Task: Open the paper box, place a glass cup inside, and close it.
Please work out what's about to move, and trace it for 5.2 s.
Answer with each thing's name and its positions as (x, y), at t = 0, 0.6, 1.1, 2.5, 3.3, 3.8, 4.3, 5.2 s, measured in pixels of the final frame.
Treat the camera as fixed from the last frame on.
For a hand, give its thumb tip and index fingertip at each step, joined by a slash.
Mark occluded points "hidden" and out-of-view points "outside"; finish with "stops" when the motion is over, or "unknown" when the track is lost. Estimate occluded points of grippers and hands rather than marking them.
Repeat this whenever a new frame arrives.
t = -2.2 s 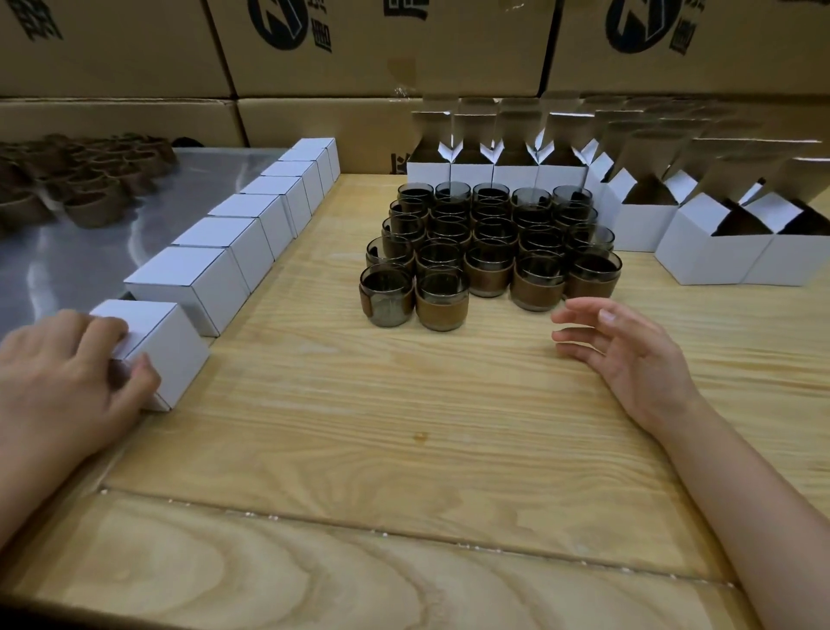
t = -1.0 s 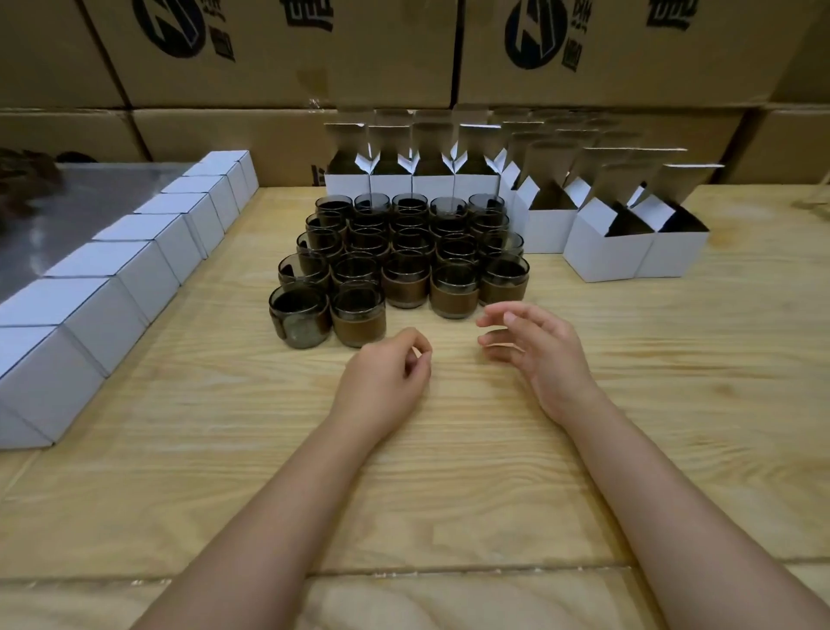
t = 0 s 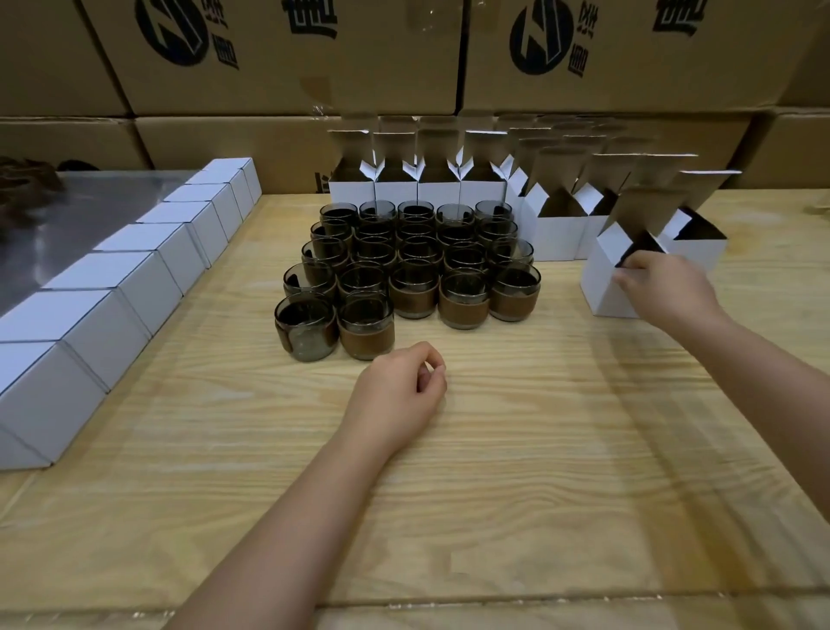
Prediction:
white paper box: (622, 273) (481, 359) (474, 360) (488, 371) (485, 378) (489, 372) (486, 371) (482, 370)
smoked glass cup with brown sleeve: (366, 326) (366, 326) (366, 326) (366, 326) (363, 332) (387, 262) (491, 320) (480, 343)
left hand: (439, 369)/(444, 376) (495, 418)/(457, 289) (470, 406)/(449, 290) (480, 423)/(437, 328) (477, 414)/(422, 336) (474, 416)/(437, 327) (468, 407)/(427, 323) (467, 405)/(427, 322)
right hand: (621, 266)/(617, 272) (461, 352)/(462, 353) (490, 316)/(483, 315) (538, 322)/(523, 289) (333, 329)/(344, 284) (387, 253)/(355, 220) (505, 324)/(452, 295) (525, 251)/(489, 202)

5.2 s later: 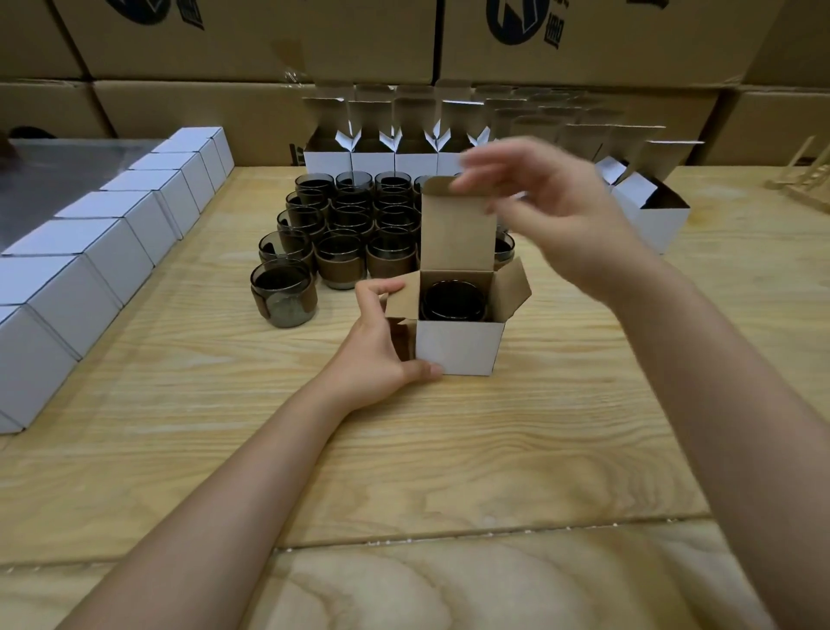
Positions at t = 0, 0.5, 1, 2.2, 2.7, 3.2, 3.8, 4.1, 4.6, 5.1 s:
white paper box: (458, 329) (459, 328) (459, 327) (461, 327) (459, 326) (434, 339) (199, 349) (188, 275) (223, 196) (230, 176)
left hand: (444, 365)/(404, 284) (443, 367)/(408, 275) (448, 370)/(444, 268) (446, 370)/(415, 280) (445, 363)/(448, 296) (467, 340)/(404, 325) (191, 348)/(159, 353) (179, 270)/(157, 271) (212, 206)/(200, 188) (216, 196)/(218, 147)
right hand: (497, 208)/(461, 157) (482, 278)/(470, 268) (481, 285)/(470, 264) (471, 321)/(473, 291) (483, 311)/(471, 304) (476, 320)/(446, 292) (484, 310)/(453, 289) (482, 308)/(458, 279) (481, 306)/(467, 272) (478, 309)/(460, 285)

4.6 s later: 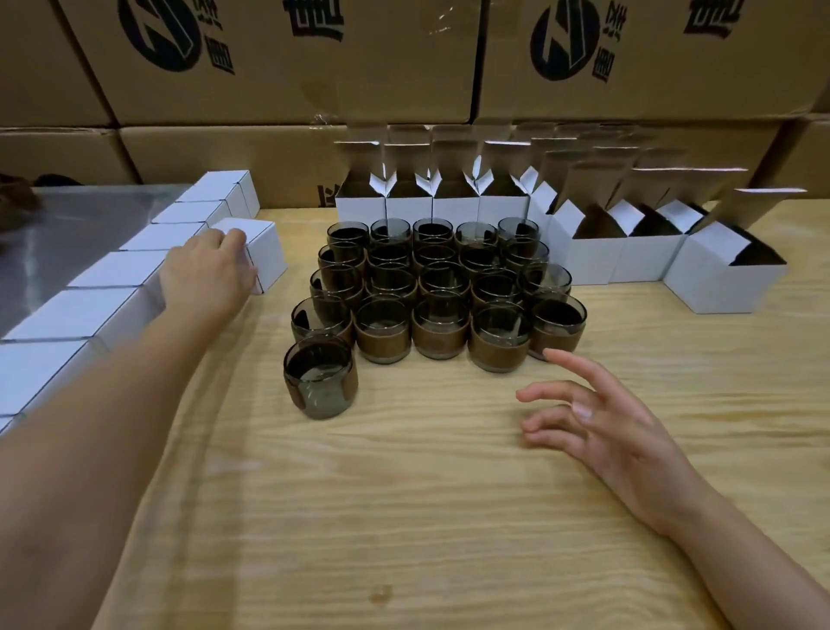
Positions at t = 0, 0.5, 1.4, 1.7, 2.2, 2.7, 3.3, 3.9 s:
white paper box: (250, 253) (259, 229) (248, 239) stops
white paper box: (724, 270) (724, 270) (724, 270) (724, 270) (715, 274) (655, 361) (516, 410) (524, 413)
left hand: (239, 264)/(226, 245) (243, 252)/(246, 199) (475, 395)/(497, 383) (474, 393)/(498, 383) (476, 393)/(500, 385) (492, 377)/(503, 375) (525, 371)/(491, 333) (444, 370)/(482, 347)
right hand: (571, 412)/(539, 354) (563, 412)/(532, 371) (551, 394)/(535, 382) (699, 302)/(729, 276) (712, 273)/(722, 275) (627, 354)/(625, 358) (516, 416)/(488, 387) (596, 379)/(558, 357)

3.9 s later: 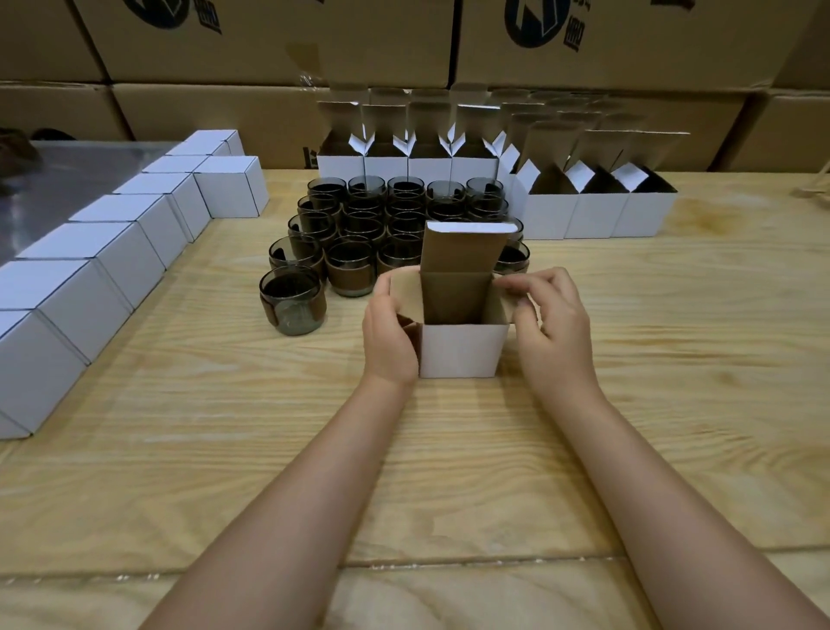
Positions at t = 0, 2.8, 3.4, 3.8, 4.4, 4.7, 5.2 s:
white paper box: (462, 327) (469, 339) stops
smoked glass cup with brown sleeve: (293, 301) (353, 242) (474, 296) (472, 303) (470, 314) stops
left hand: (393, 286)/(428, 272) (452, 309)/(435, 262) (461, 310)/(439, 259) (462, 312)/(438, 260) (462, 311)/(438, 259) (463, 311)/(436, 257) (431, 266)/(447, 265)
right hand: (523, 300)/(492, 281) (352, 233)/(326, 192) (473, 300)/(439, 268) (461, 325)/(431, 286) (554, 240)/(518, 200) (491, 282)/(484, 271) (486, 294)/(476, 273)

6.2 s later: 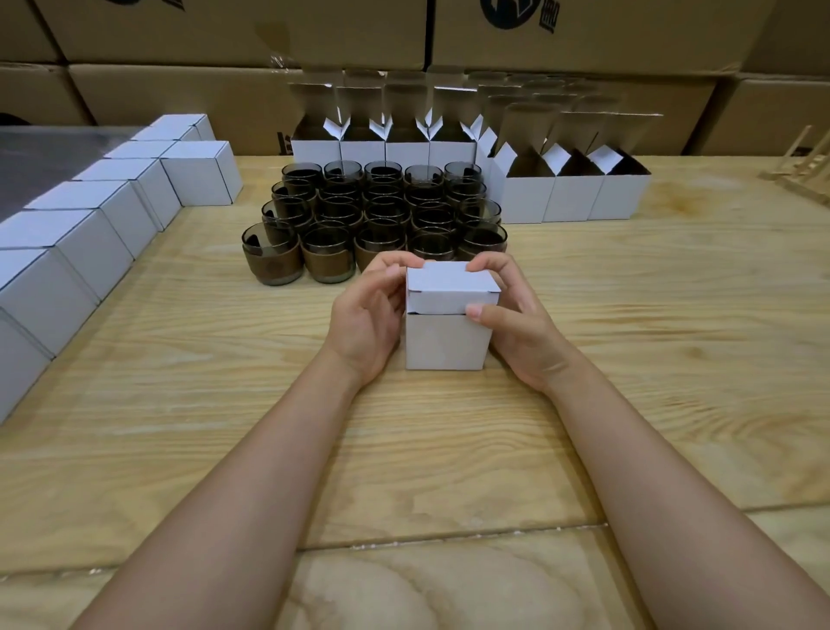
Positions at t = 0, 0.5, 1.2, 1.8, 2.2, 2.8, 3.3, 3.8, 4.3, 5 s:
white paper box: (449, 320) (449, 317) (453, 306) (226, 311) (195, 227) (189, 187) stops
white paper box: (521, 187) (521, 187) (521, 187) (521, 187) (521, 187) (521, 187) (521, 187) (521, 187) (518, 187) (509, 208)
left hand: (408, 273)/(422, 269) (423, 300)/(424, 274) (504, 350)/(459, 306) (250, 340)/(221, 302) (215, 269)/(190, 227) (192, 227)/(188, 175) (284, 181)/(298, 186) (405, 280)/(412, 293) (406, 286)/(410, 298) (414, 258)/(413, 265)
right hand: (465, 314)/(467, 274) (475, 294)/(466, 283) (491, 268)/(463, 244) (503, 263)/(465, 262) (500, 263)/(463, 261) (497, 270)/(463, 263) (486, 270)/(459, 264) (500, 265)/(486, 256) (521, 200)/(514, 200) (501, 206)/(514, 228)

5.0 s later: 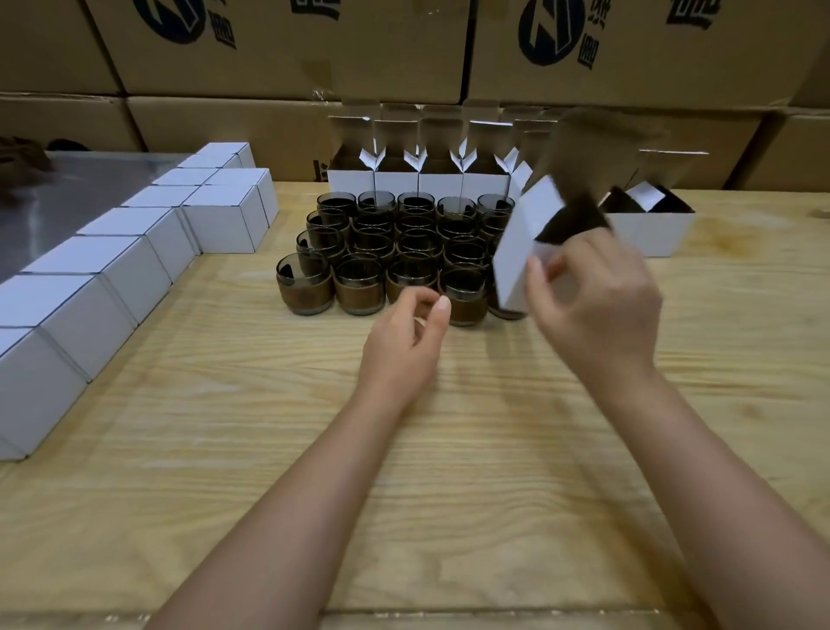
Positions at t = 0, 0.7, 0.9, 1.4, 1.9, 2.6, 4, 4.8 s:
white paper box: (551, 253) (471, 346) (475, 347) (474, 346) (471, 353) (472, 355) stops
smoked glass cup with brown sleeve: (506, 307) (506, 307) (506, 307) (506, 307) (506, 307) (506, 307) (549, 247) (471, 298)
left hand: (448, 298)/(446, 304) (462, 310)/(448, 280) (452, 305)/(451, 283) (426, 314)/(452, 289) (411, 347)/(433, 274) (464, 338)/(452, 285) (466, 337)/(453, 283) (468, 332)/(459, 293)
right hand: (543, 251)/(555, 274) (498, 302)/(502, 293) (547, 300)/(527, 272) (536, 328)/(500, 292) (528, 318)/(500, 263) (553, 275)/(546, 250) (575, 225)/(580, 206) (474, 274)/(469, 297)

